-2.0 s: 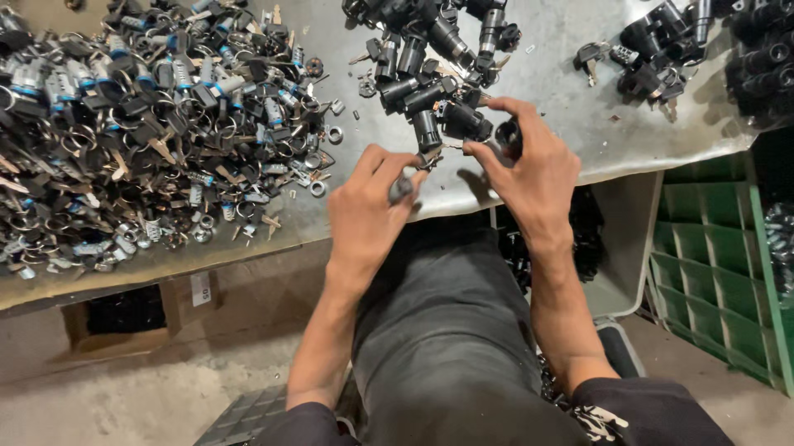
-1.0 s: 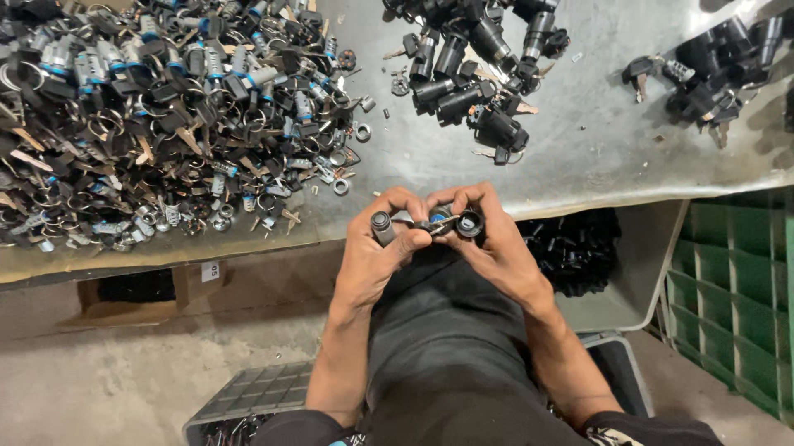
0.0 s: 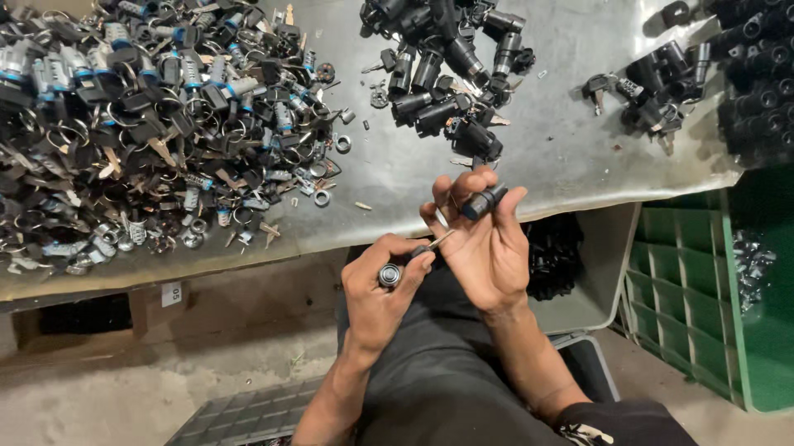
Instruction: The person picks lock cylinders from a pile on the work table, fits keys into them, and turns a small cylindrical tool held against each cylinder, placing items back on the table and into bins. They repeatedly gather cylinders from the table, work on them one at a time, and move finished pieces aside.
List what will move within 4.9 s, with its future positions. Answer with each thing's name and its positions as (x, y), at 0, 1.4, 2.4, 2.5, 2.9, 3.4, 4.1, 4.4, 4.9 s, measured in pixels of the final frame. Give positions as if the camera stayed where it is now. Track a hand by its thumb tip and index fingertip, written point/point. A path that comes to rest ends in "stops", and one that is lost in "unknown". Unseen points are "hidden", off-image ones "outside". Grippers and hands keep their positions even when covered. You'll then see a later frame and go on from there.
grey and teal screwdriver: (393, 274) (315, 306) (356, 291) (355, 291) (363, 283) (423, 268) (392, 292) (381, 296) (395, 296)
black lock housing: (484, 202) (455, 294) (463, 315) (462, 314) (469, 315) hidden hidden hidden hidden
left hand: (430, 255)/(422, 248) (307, 320)/(351, 319) (388, 276)/(403, 298) (387, 276)/(402, 295) (401, 256)/(402, 287) (453, 258)/(443, 286) (423, 290)/(429, 292) (408, 291)/(425, 298) (422, 289)/(433, 296)
right hand: (523, 191)/(491, 182) (444, 313)/(433, 281) (447, 325)/(440, 293) (445, 323)/(438, 295) (463, 314)/(448, 298) (471, 341)/(458, 316) (470, 350)/(470, 338) (480, 339)/(480, 337) (473, 341)/(471, 340)

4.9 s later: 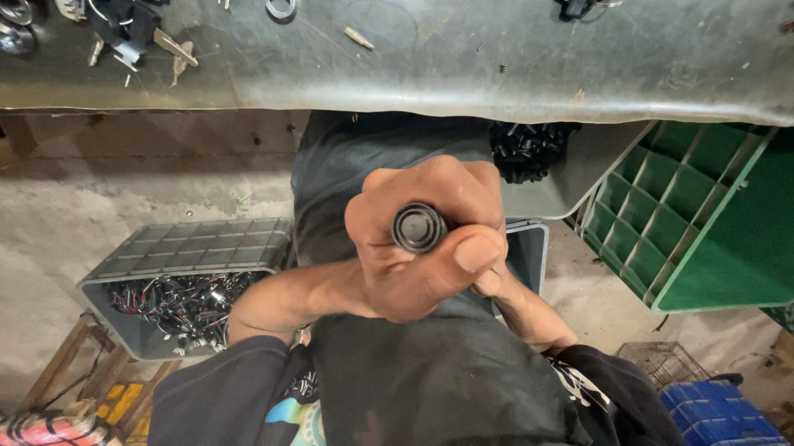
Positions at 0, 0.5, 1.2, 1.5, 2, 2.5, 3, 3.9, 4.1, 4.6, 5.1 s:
grey and teal screwdriver: (419, 228) (415, 229) (424, 205) (448, 201) (432, 245) (418, 219) (376, 169) (448, 218) (457, 232) (450, 252) hidden
black lock housing: hidden hidden hidden hidden hidden (476, 182) (452, 149) (499, 196) (495, 212) (488, 227) (485, 174)
silver and blue lock core with keys: hidden hidden hidden hidden hidden hidden hidden (615, 198) (532, 187) hidden hidden
left hand: (480, 236)/(481, 234) (477, 231)/(454, 254) (478, 196)/(444, 228) (498, 205)/(457, 238) (495, 237)/(484, 259) (467, 228)/(468, 156) (446, 161)/(437, 109) (496, 224)/(494, 171) (500, 229)/(503, 187) (496, 254)/(497, 211) unknown
right hand: (466, 241)/(462, 238) (468, 255)/(449, 231) (478, 253)/(449, 238) (473, 278)/(451, 237) (475, 251)/(472, 225) (490, 211)/(474, 122) (467, 230)/(443, 225) (617, 203)/(624, 168) (521, 207)/(525, 147) (453, 224)/(482, 160) (453, 185)/(456, 157)

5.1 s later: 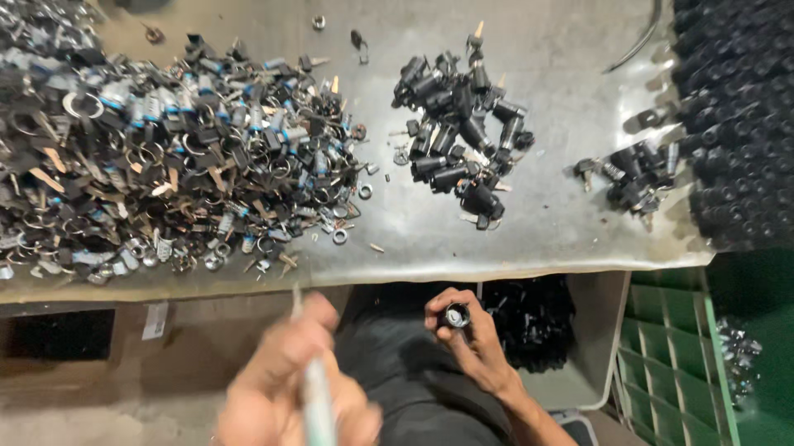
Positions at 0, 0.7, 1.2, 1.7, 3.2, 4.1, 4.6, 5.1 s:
grey and teal screwdriver: (316, 396) (398, 337) (334, 337) (386, 334) (378, 341) (364, 323) (384, 344) (392, 351)
black lock housing: (455, 316) (477, 327) (453, 340) (458, 359) (455, 367) (467, 400) hidden hidden
left hand: (355, 347)/(313, 308) (431, 320)/(433, 294) (336, 349)/(362, 333) (404, 350)/(430, 339) (397, 355)/(419, 340) (406, 303)/(407, 329) (428, 325)/(424, 347) (426, 324)/(435, 349)
right hand: (437, 326)/(435, 306) (487, 310)/(456, 324) (446, 354)/(433, 328) (472, 368)/(436, 357) (439, 381)/(436, 355) (452, 408)/(447, 400) (440, 385)/(445, 361) (445, 397)/(449, 374)

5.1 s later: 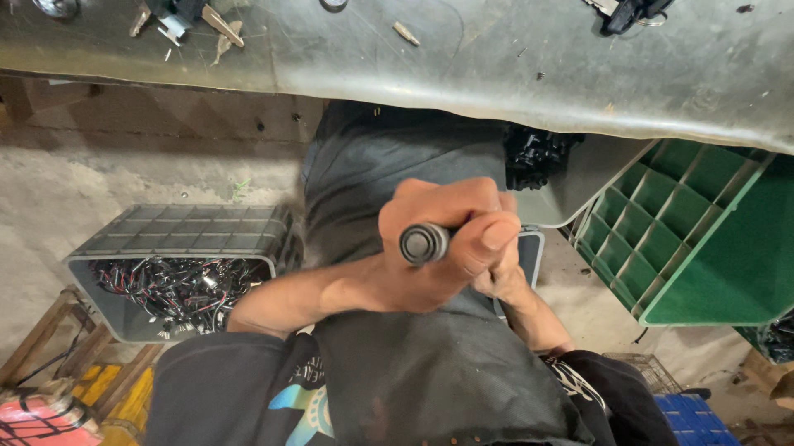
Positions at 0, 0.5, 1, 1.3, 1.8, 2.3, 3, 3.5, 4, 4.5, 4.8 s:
grey and teal screwdriver: (424, 243) (432, 216) (336, 293) (320, 276) (451, 213) (414, 183) (438, 197) (457, 221) (410, 307) (395, 347) (435, 308)
black lock housing: hidden hidden (489, 242) (498, 193) (531, 174) (562, 163) (590, 192) (598, 228) (539, 340) (504, 366) (549, 348)
silver and blue lock core with keys: hidden hidden hidden hidden (493, 190) (493, 183) (549, 196) (557, 227) (492, 331) (466, 356) (508, 330)
left hand: (503, 225)/(490, 245) (487, 208)/(466, 236) (459, 244)/(451, 251) (399, 244)/(400, 261) (481, 205)/(484, 177) (471, 198)/(472, 190) (495, 198)/(509, 193) (522, 242)/(520, 222) (469, 332)/(464, 319) (446, 362)/(444, 350) (486, 330)/(484, 317)
right hand: (451, 247)/(458, 217) (450, 264)/(458, 234) (461, 256)/(469, 231) (532, 197)/(489, 192) (581, 173)/(530, 163) (606, 179)/(566, 156) (576, 219)/(550, 178) (571, 252)/(563, 214) (494, 365)/(502, 317) (452, 362)/(473, 344) (498, 347)/(514, 319)

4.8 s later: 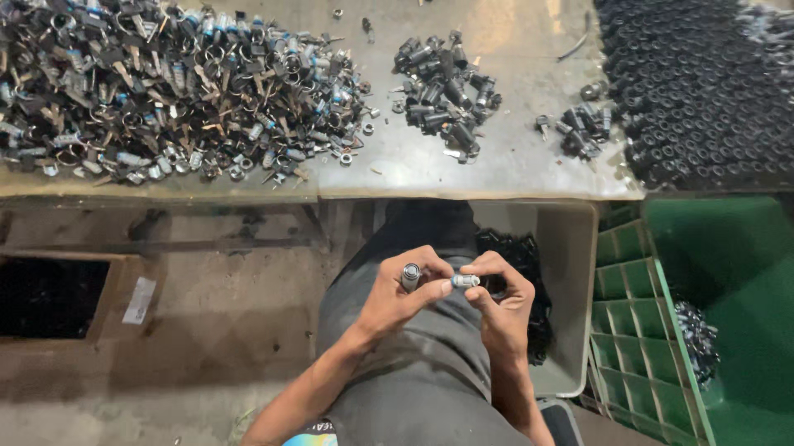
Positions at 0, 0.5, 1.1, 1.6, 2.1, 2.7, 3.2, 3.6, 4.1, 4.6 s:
grey and teal screwdriver: (411, 276) (238, 121) outside (223, 108) (400, 186) (415, 176) (320, 274) hidden hidden hidden
black lock housing: (495, 284) (462, 238) (468, 234) (465, 229) (456, 183) (440, 173) (440, 181) (446, 174) stops
silver and blue lock core with keys: (464, 281) (281, 83) hidden hidden hidden hidden hidden hidden hidden hidden
left hand: (450, 286)/(447, 281) (269, 100)/(264, 96) outside (245, 84)/(250, 103) (419, 173)/(414, 172) (434, 171)/(425, 162) (339, 256)/(330, 250) (361, 252)/(353, 250) (348, 198)/(332, 184) (300, 218)/(285, 230)
right hand: (460, 291)/(466, 274) (438, 241)/(435, 231) (447, 237)/(442, 231) (445, 241)/(438, 230) (447, 192)/(452, 175) (431, 187)/(436, 170) (431, 184)/(433, 169) (442, 178)/(435, 166) (442, 176)/(431, 165) (448, 175)/(435, 170)

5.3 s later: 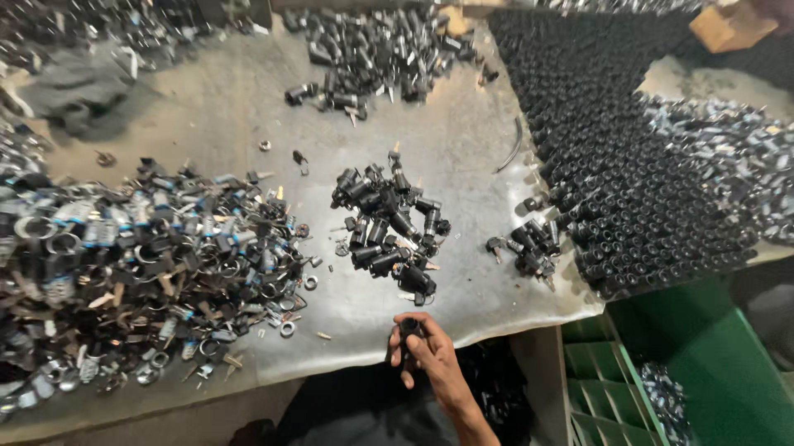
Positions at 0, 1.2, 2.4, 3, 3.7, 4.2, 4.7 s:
grey and teal screwdriver: hidden (345, 404) (374, 399) (357, 405) (306, 386) (295, 413) (322, 403)
black lock housing: (411, 331) (405, 383) hidden hidden hidden hidden hidden
black lock cylinder with keys: (416, 282) (416, 282) (416, 282) (453, 324) (410, 392) (404, 421) (410, 436)
left hand: (261, 373)/(244, 379) (377, 385)/(377, 385) (376, 402)/(421, 417) (389, 388)/(404, 397) (321, 382)/(352, 395) (307, 419)/(355, 432) (343, 395)/(370, 401)
right hand: (410, 336)/(398, 322) (408, 388)/(396, 369) (475, 387)/(468, 374) (438, 327)/(442, 302) (399, 397)/(396, 370) (392, 416)/(382, 399) (397, 441)/(386, 421)

